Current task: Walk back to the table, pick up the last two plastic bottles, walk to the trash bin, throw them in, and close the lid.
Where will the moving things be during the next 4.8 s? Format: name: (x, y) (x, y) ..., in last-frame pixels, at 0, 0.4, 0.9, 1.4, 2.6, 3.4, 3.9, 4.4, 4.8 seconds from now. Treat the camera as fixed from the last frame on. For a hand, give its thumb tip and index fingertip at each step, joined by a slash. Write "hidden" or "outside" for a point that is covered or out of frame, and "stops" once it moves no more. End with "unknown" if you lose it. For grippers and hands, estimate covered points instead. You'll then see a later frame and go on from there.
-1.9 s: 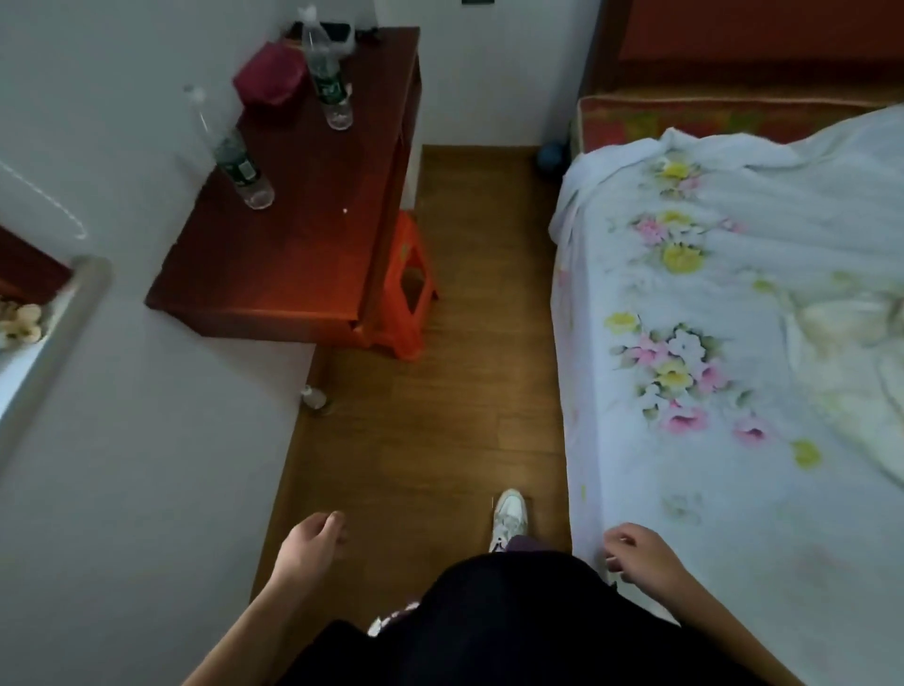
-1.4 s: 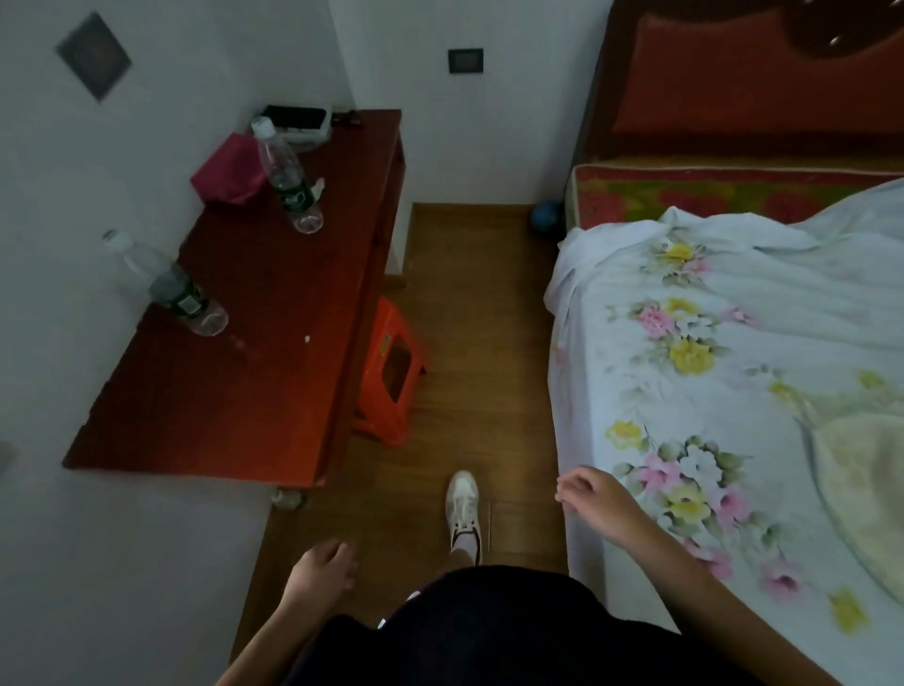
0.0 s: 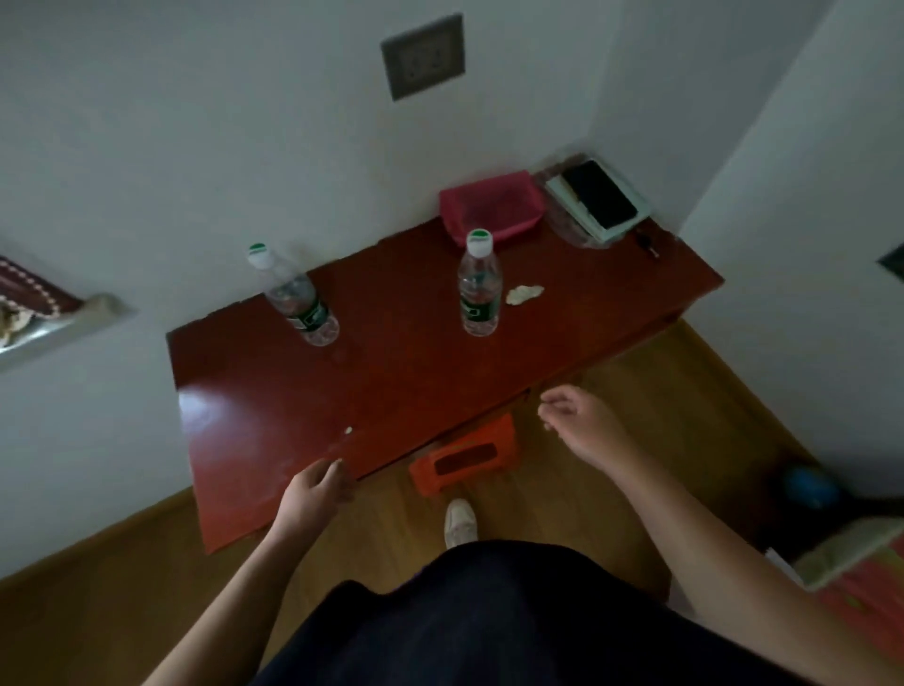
clear plastic bottle with green label: (299, 303) (299, 303) (297, 298) (267, 357) outside outside outside outside outside
clear plastic bottle with green label: (479, 289) (479, 289) (472, 281) (454, 279) (330, 619) outside outside outside outside
left hand: (342, 461)/(354, 475) (317, 342)/(279, 338) (322, 301)/(293, 290) (294, 347)/(259, 349) outside outside outside outside outside
right hand: (538, 405)/(538, 400) (462, 313)/(504, 279) (450, 289)/(477, 258) (441, 284)/(449, 256) (325, 668)/(304, 625) outside outside outside outside

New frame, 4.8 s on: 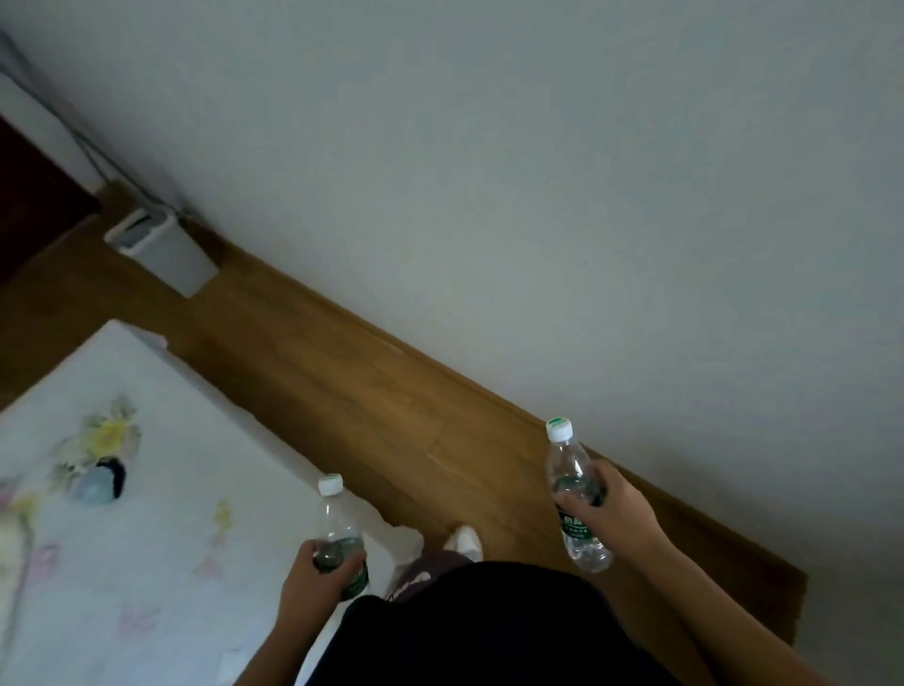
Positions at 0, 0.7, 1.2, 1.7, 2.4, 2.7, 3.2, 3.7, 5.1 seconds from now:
clear plastic bottle with green label: (339, 542) (254, 385) (196, 358) (104, 341) (2, 247) outside outside outside (7, 149)
clear plastic bottle with green label: (576, 495) (463, 324) (324, 246) (204, 218) (144, 171) (78, 154) (45, 158) (32, 143) (62, 177)
left hand: (369, 555)/(341, 555) (272, 380)/(252, 386) (212, 345)/(196, 364) (119, 322)/(112, 353) (16, 236)/(5, 253) outside outside outside (1, 148)/(19, 153)
right hand: (556, 498)/(575, 474) (437, 320)/(453, 305) (300, 238)/(312, 230) (173, 209)/(188, 205) (116, 162)/(124, 155) (41, 142)/(58, 141) (8, 147)/(24, 144) outside/(10, 126) (30, 158)/(57, 165)

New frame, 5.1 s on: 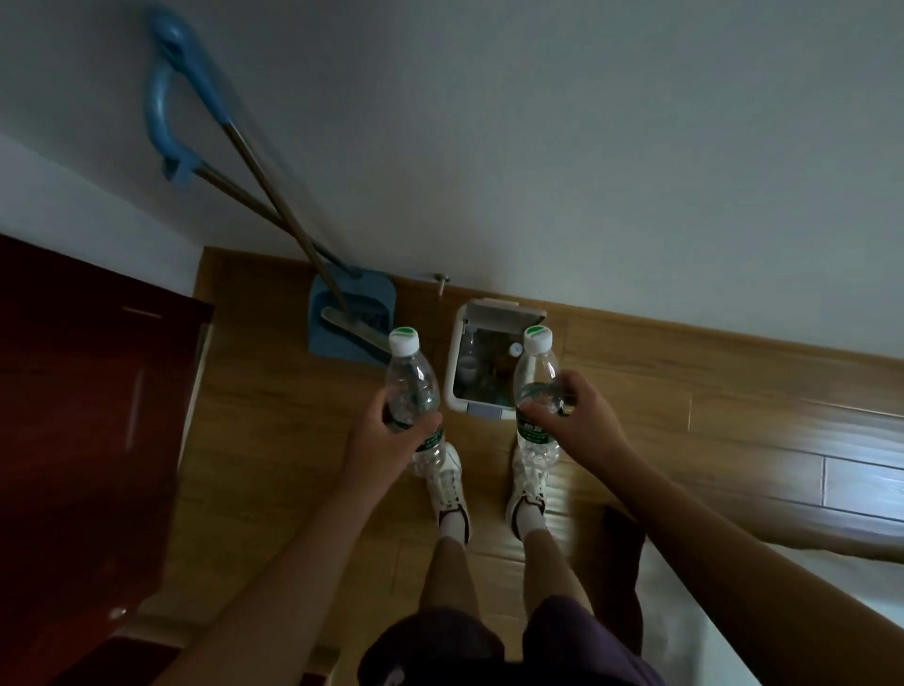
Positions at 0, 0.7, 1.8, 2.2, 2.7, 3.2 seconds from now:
clear plastic bottle with green label: (414, 400) (470, 350) hidden hidden hidden hidden
clear plastic bottle with green label: (537, 396) (526, 366) (488, 362) stops
left hand: (444, 417)/(410, 387) (487, 364)/(463, 342) (418, 432)/(409, 433) (423, 425)/(415, 424) (425, 422)/(423, 428) (383, 400)/(380, 404)
right hand: (522, 406)/(544, 382) (515, 371)/(531, 354) (506, 395)/(513, 391) (549, 403)/(555, 395) (526, 343)/(533, 325) (497, 334)/(505, 320)

